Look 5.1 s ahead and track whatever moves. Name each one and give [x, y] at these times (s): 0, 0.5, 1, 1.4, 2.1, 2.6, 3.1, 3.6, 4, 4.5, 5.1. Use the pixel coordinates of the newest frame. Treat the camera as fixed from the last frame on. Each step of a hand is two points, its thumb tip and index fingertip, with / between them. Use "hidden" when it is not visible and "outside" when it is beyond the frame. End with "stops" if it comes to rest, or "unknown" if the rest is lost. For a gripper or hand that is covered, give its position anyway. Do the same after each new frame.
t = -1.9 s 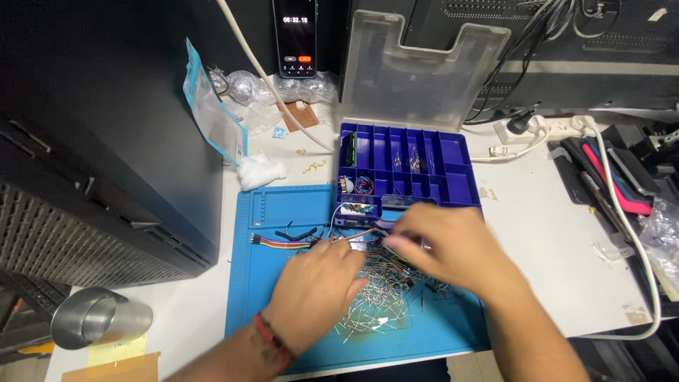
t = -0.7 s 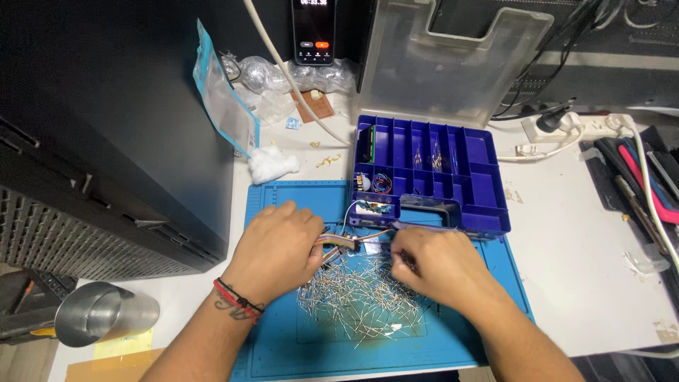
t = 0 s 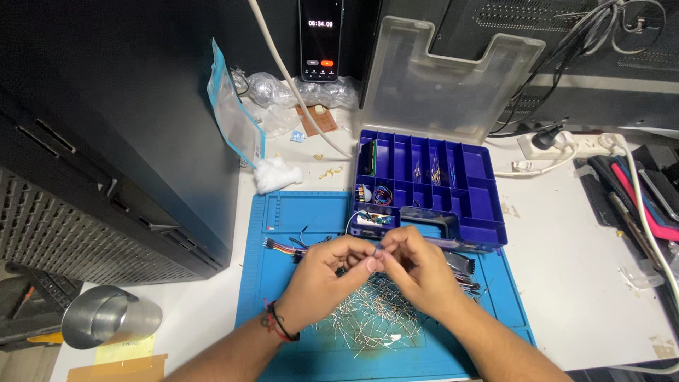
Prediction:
short thin blue wire: [378, 250] [372, 247] [373, 248] [376, 250] [380, 253] [378, 246] [405, 214] hidden hidden hidden hidden
left hand: [378, 263]/[383, 257] [364, 248]/[373, 238] [369, 251]/[357, 244] [371, 254]/[372, 250] [373, 261]/[376, 244] [374, 255]/[382, 247] [352, 240]/[352, 221] [320, 216]/[317, 205] [315, 216]/[316, 206] [312, 212]/[305, 202] [314, 221]/[314, 212]
right hand: [379, 257]/[383, 249] [375, 264]/[377, 260] [382, 265]/[376, 260] [380, 255]/[384, 254] [387, 257]/[383, 249] [382, 250]/[380, 237] [409, 222]/[408, 219] [389, 195]/[387, 189] [386, 194]/[380, 186] [374, 226]/[374, 223] [340, 270]/[339, 265]

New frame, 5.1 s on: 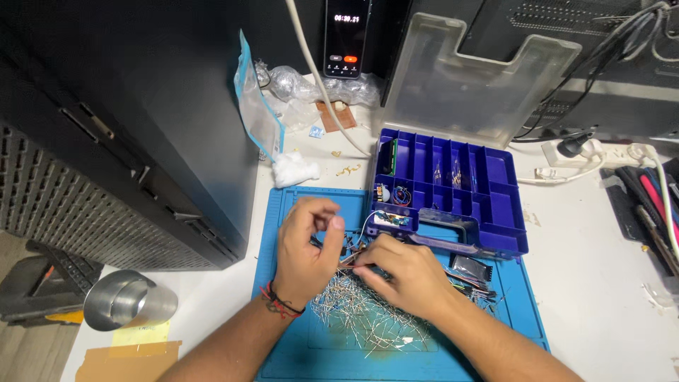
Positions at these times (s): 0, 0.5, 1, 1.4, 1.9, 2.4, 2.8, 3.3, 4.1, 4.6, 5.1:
rainbow jumper wire ribbon: [349, 258] [378, 243] [380, 253] [385, 253] [390, 243] [442, 176] hidden hidden [425, 166] stops
small light blue square module: [388, 260] [388, 260] [388, 260] [388, 260] [388, 260] [388, 260] [388, 260] [388, 260] [388, 260] [388, 260] [373, 255]
left hand: [336, 219]/[337, 210] [396, 271]/[378, 201] [389, 261]/[399, 237] [374, 262]/[382, 255] [380, 251]/[374, 260] [370, 239]/[371, 211] [356, 230]/[358, 210] [353, 222]/[355, 207] [369, 259]/[359, 262] [363, 248]/[353, 258] [354, 249]/[358, 246]
right hand: [358, 269]/[357, 265] [389, 256]/[390, 252] [388, 259]/[398, 248] [383, 258]/[385, 239] [388, 251]/[385, 233] [442, 181]/[449, 161] [421, 159]/[424, 154] [425, 169]/[425, 158] [393, 262]/[414, 270] [376, 270]/[388, 265] [374, 269]/[390, 267]

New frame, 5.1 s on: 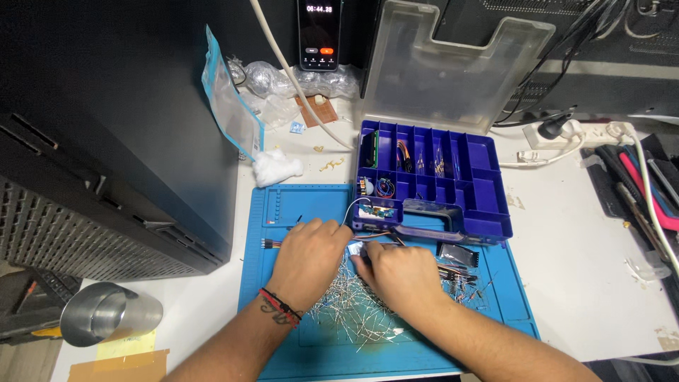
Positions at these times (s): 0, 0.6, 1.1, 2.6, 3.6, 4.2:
small light blue square module: [356, 248] [361, 246] [404, 193] stops
left hand: [339, 243]/[344, 240] [351, 242]/[351, 246] [344, 232]/[354, 225] [322, 218]/[328, 214] [369, 250]/[370, 236] [369, 249]/[365, 250]
right hand: [361, 262]/[376, 259] [362, 254]/[371, 249] [418, 193]/[414, 190] [348, 272]/[343, 268] [372, 239]/[375, 228] [372, 254]/[376, 241]

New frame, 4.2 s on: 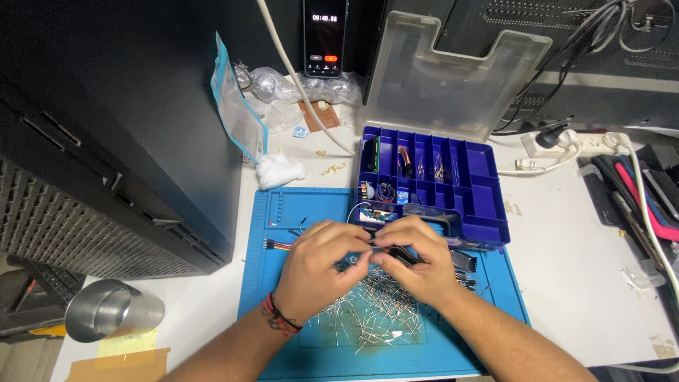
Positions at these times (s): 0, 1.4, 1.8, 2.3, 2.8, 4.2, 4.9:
right hand: [372, 256]/[377, 244] [381, 244]/[379, 238] [385, 242]/[382, 242] [379, 244]/[385, 243] [379, 249]/[385, 246] [386, 253]/[393, 255] [374, 262]/[381, 256]

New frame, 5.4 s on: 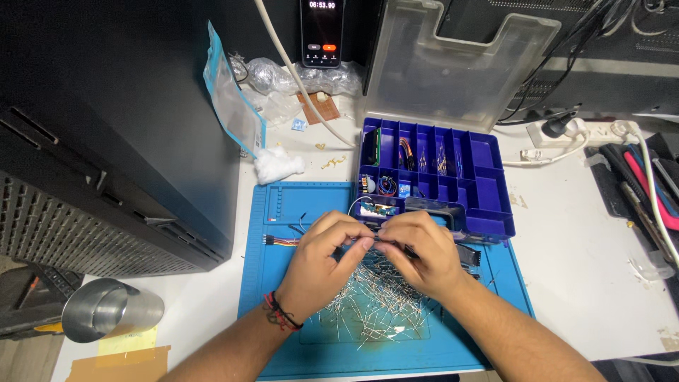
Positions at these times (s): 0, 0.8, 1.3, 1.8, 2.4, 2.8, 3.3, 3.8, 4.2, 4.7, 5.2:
left hand: [369, 240]/[372, 236] [366, 241]/[370, 236] [375, 246]/[373, 242] [375, 246]/[373, 234] [370, 242]/[367, 231] [366, 259]/[377, 250] [382, 279]/[383, 274] [360, 273]/[362, 266] [363, 267]/[365, 261] [363, 267]/[370, 264] [374, 277]/[369, 269]
right hand: [378, 244]/[383, 235] [397, 232]/[396, 236] [384, 243]/[382, 241] [388, 238]/[391, 239] [452, 160]/[460, 151] [456, 168]/[466, 143] [424, 190]/[421, 177] [396, 275]/[396, 276] [389, 278]/[393, 277] [389, 274]/[396, 280] [395, 271]/[391, 260]

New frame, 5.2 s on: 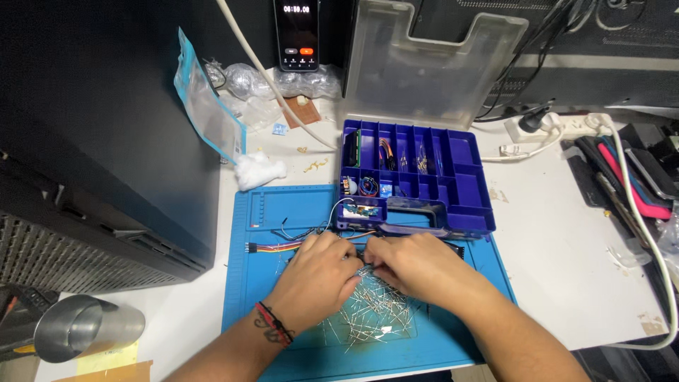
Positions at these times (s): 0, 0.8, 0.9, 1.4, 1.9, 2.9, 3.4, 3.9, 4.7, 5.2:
small component with thin wire leads: hidden [357, 273] [359, 274] [402, 215] hidden hidden hidden hidden hidden hidden
left hand: [359, 278]/[354, 271] [351, 273]/[345, 275] [351, 275]/[344, 273] [356, 272]/[351, 274] [361, 263]/[368, 251] [358, 251]/[359, 241] [356, 252]/[361, 246] [362, 257]/[357, 253] [355, 251]/[355, 249] [352, 248]/[353, 247]
right hand: [380, 271]/[375, 261] [370, 275]/[368, 269] [371, 279]/[369, 272] [407, 223]/[404, 214] [476, 149]/[481, 142] [367, 246]/[370, 242] [367, 251]/[367, 247] [368, 249]/[368, 248] [363, 253]/[366, 248] [366, 246]/[364, 246]

